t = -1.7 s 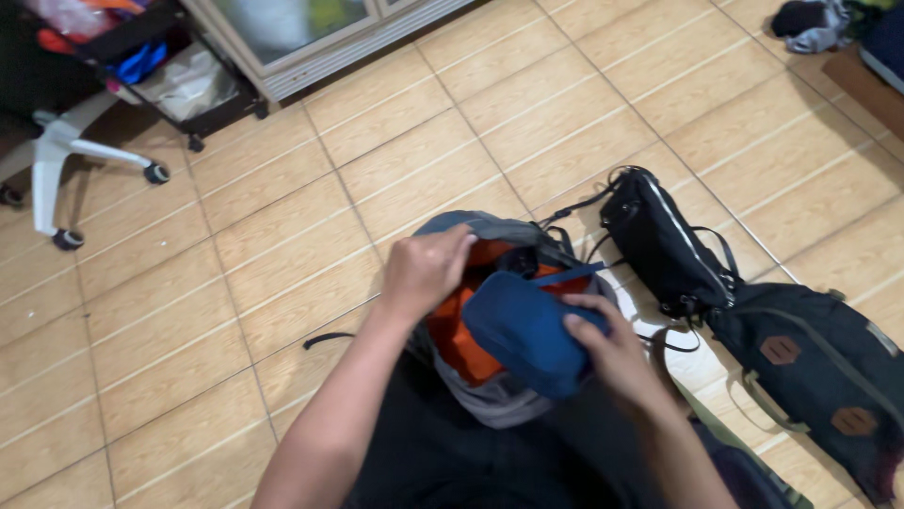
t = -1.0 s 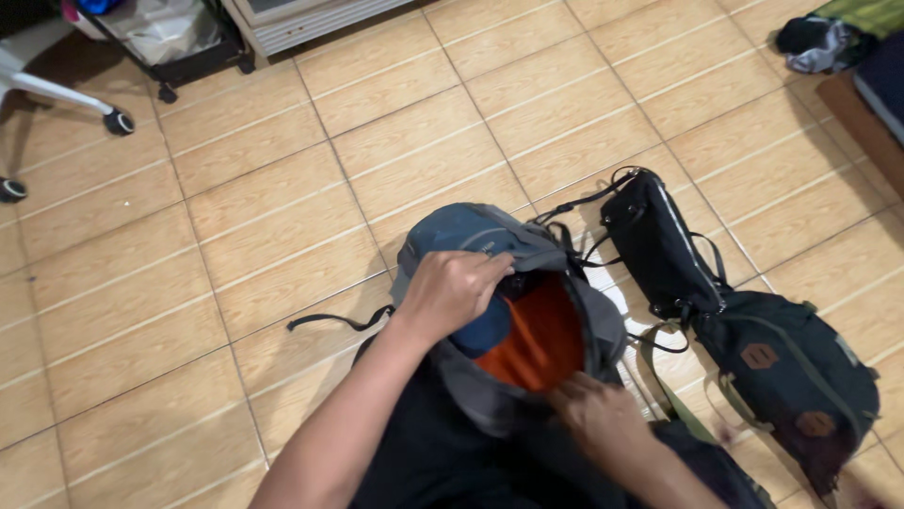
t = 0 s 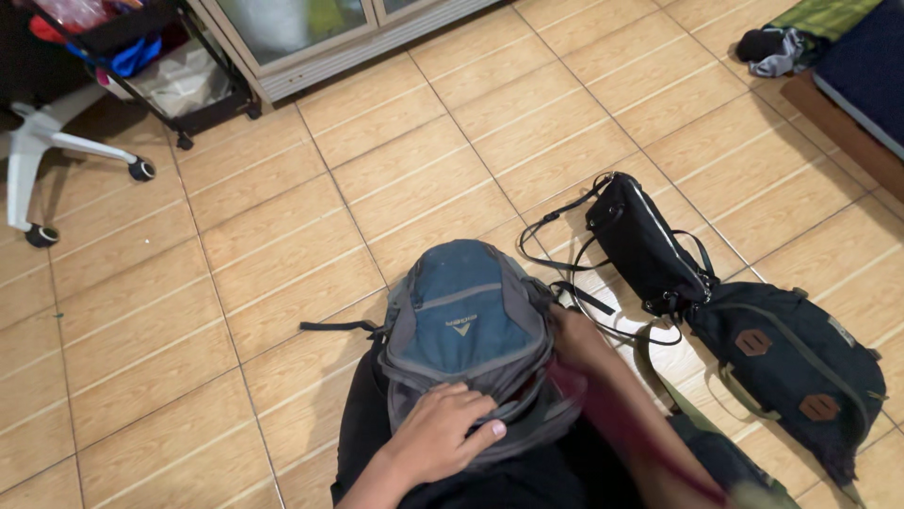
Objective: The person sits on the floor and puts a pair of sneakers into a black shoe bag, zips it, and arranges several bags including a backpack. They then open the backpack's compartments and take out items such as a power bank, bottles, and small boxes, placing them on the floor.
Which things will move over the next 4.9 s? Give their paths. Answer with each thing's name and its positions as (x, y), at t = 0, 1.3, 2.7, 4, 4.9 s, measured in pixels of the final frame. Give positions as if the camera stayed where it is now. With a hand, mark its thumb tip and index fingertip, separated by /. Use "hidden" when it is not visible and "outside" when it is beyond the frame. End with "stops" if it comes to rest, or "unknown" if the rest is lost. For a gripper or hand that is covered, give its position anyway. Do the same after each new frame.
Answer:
blue and gray backpack: (469, 339) (458, 370) (466, 345) (446, 215) (461, 214)
left hand: (501, 429)/(489, 414) (503, 371)/(506, 360) (405, 448)/(405, 434) (404, 282)/(399, 274) (476, 279)/(432, 258)
right hand: (549, 323)/(542, 307) (551, 377)/(543, 365) (539, 392)/(534, 366) (497, 243)/(504, 252) (681, 264)/(686, 267)

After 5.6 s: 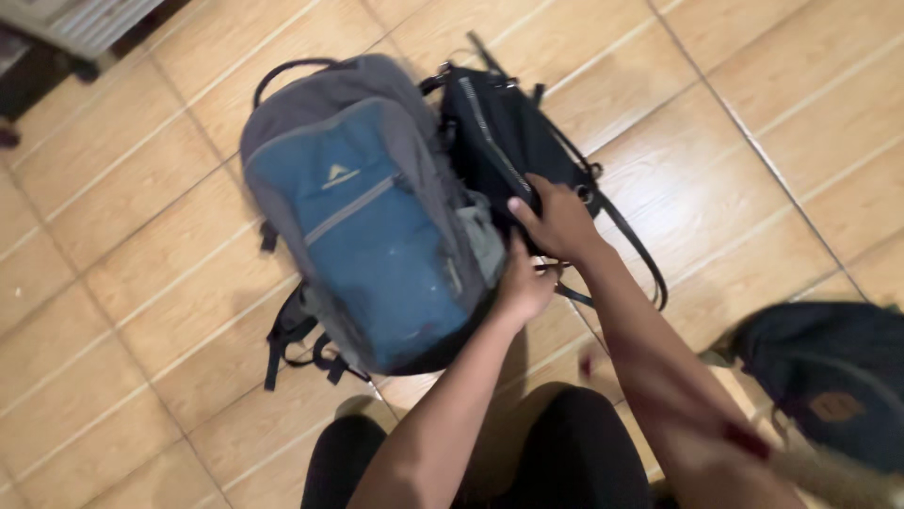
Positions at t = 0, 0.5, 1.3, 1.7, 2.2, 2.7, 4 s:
black zippered handbag: (511, 148) (530, 166) stops
dark waist bag with green strap: (826, 382) (792, 339) (685, 185) (627, 117) (654, 115) (601, 60) (601, 60)
black FIT HUB shoe bag: (693, 504) (693, 504) (693, 504) (700, 490) (709, 472) (718, 454) (590, 293)
left hand: (554, 265)/(511, 223) (564, 341)/(544, 303) (559, 372)/(551, 335) (624, 326)/(616, 280) (626, 230)/(622, 176) (690, 423)/(632, 370) (557, 228)/(558, 225)
right hand: (516, 206)/(534, 176) (831, 367)/(857, 347) (743, 171)/(744, 164) (651, 145)/(664, 123) (635, 224)/(663, 180) (759, 477)/(780, 476) (622, 334)/(610, 335)

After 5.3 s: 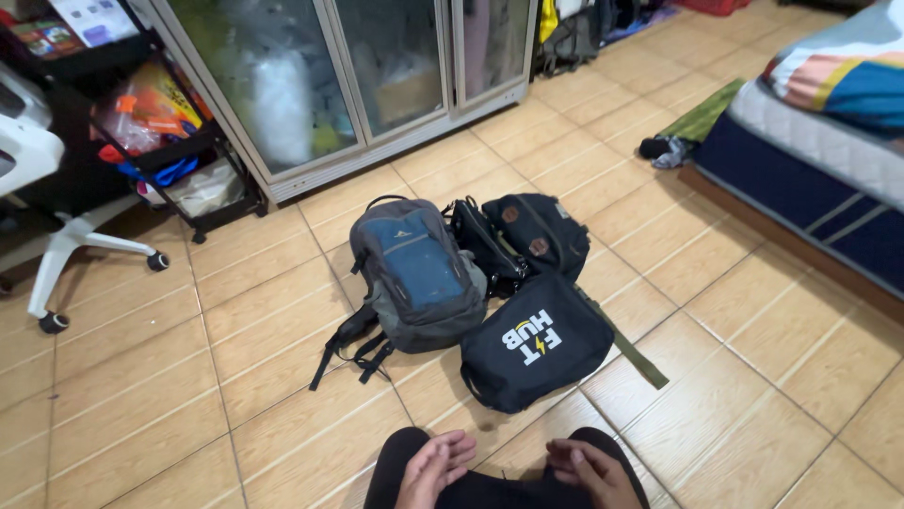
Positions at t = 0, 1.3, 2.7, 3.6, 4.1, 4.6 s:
black FIT HUB shoe bag: (534, 342) (534, 342) (554, 360) (538, 345) (506, 353) (503, 381)
left hand: (446, 446)/(462, 435) (346, 491)/(433, 429) (522, 392)/(471, 379) (522, 380)/(497, 365) (454, 413)/(468, 396) (437, 437)/(443, 435)
right hand: (577, 453)/(560, 444) outside/(624, 438) (553, 406)/(567, 412) (529, 411)/(541, 407) (473, 415)/(480, 416) (485, 444)/(493, 450)

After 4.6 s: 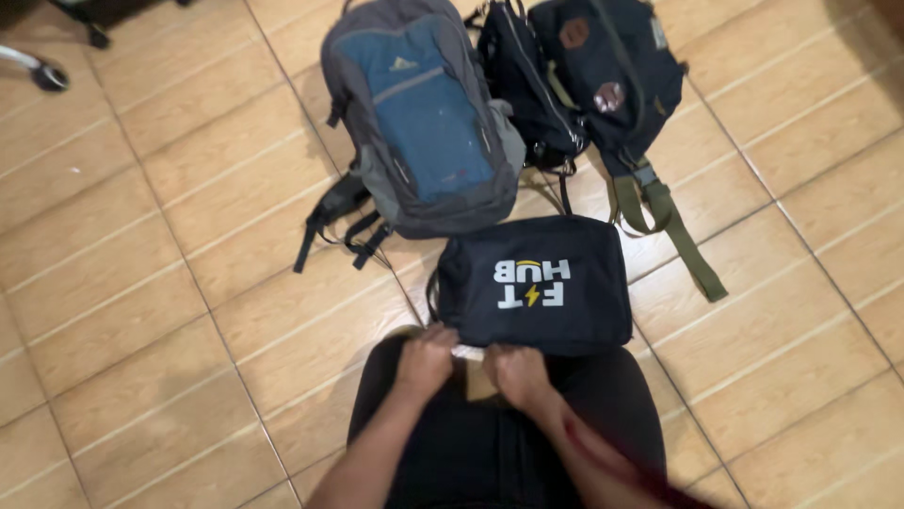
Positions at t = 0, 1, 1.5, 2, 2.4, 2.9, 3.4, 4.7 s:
black FIT HUB shoe bag: (531, 283) (491, 293) (503, 334) outside hidden hidden hidden outside
left hand: (442, 343)/(449, 340) (516, 365)/(520, 363) (511, 391)/(508, 361) outside unknown
right hand: (500, 354)/(510, 360) (585, 365)/(592, 367) (526, 399)/(526, 394) (574, 361)/(603, 372) unknown

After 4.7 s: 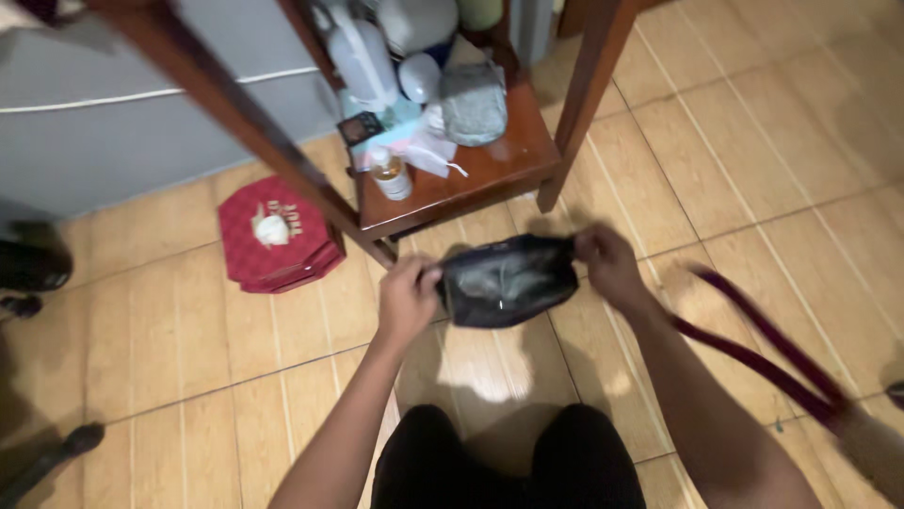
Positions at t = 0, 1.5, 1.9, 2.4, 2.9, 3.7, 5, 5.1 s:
black FIT HUB shoe bag: (506, 280) (497, 337) (504, 333) (488, 316) (537, 309) (531, 301) (542, 302) (542, 302)
left hand: (430, 276)/(433, 271) (538, 425)/(532, 431) (522, 417)/(479, 372) (437, 365)/(446, 367) (385, 348)/(387, 350) (442, 305)/(436, 284) (500, 335)/(491, 308) (502, 335)/(492, 310)
right hand: (578, 242)/(575, 249) (559, 257)/(557, 255) (542, 385)/(528, 349) (452, 396)/(447, 385) (699, 288)/(693, 296) (646, 244)/(642, 226) (529, 301)/(529, 297) (534, 301)/(531, 296)

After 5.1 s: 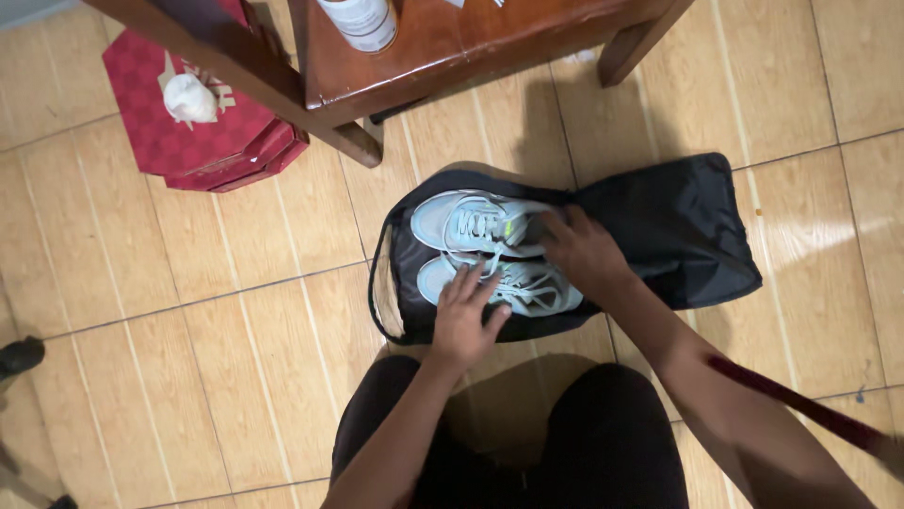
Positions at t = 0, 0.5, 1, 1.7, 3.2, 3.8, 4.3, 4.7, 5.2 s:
black FIT HUB shoe bag: (568, 252) (568, 252) (571, 249) (603, 236) (575, 260) (539, 262) (554, 246) (550, 253) (570, 247)
light blue sneaker: (480, 225) (505, 249) (800, 51) outside outside outside outside outside outside
light blue sneaker: (506, 286) (512, 287) (512, 287) (512, 287) (499, 299) (758, 179) outside (718, 7) (724, 15)
left hand: (508, 310)/(496, 273) (462, 260)/(404, 232) (597, 228)/(576, 169) (620, 179)/(613, 166) (484, 354)/(428, 292) (552, 283)/(533, 188) (555, 282)/(538, 191) (552, 287)/(535, 196) (556, 290)/(538, 197)
right hand: (557, 257)/(554, 249) (622, 304)/(609, 286) (810, 155)/(829, 131) (813, 65)/(823, 54) (573, 324)/(576, 298) (794, 285)/(844, 278) (744, 31)/(772, 15) (724, 42)/outside (800, 25)/outside

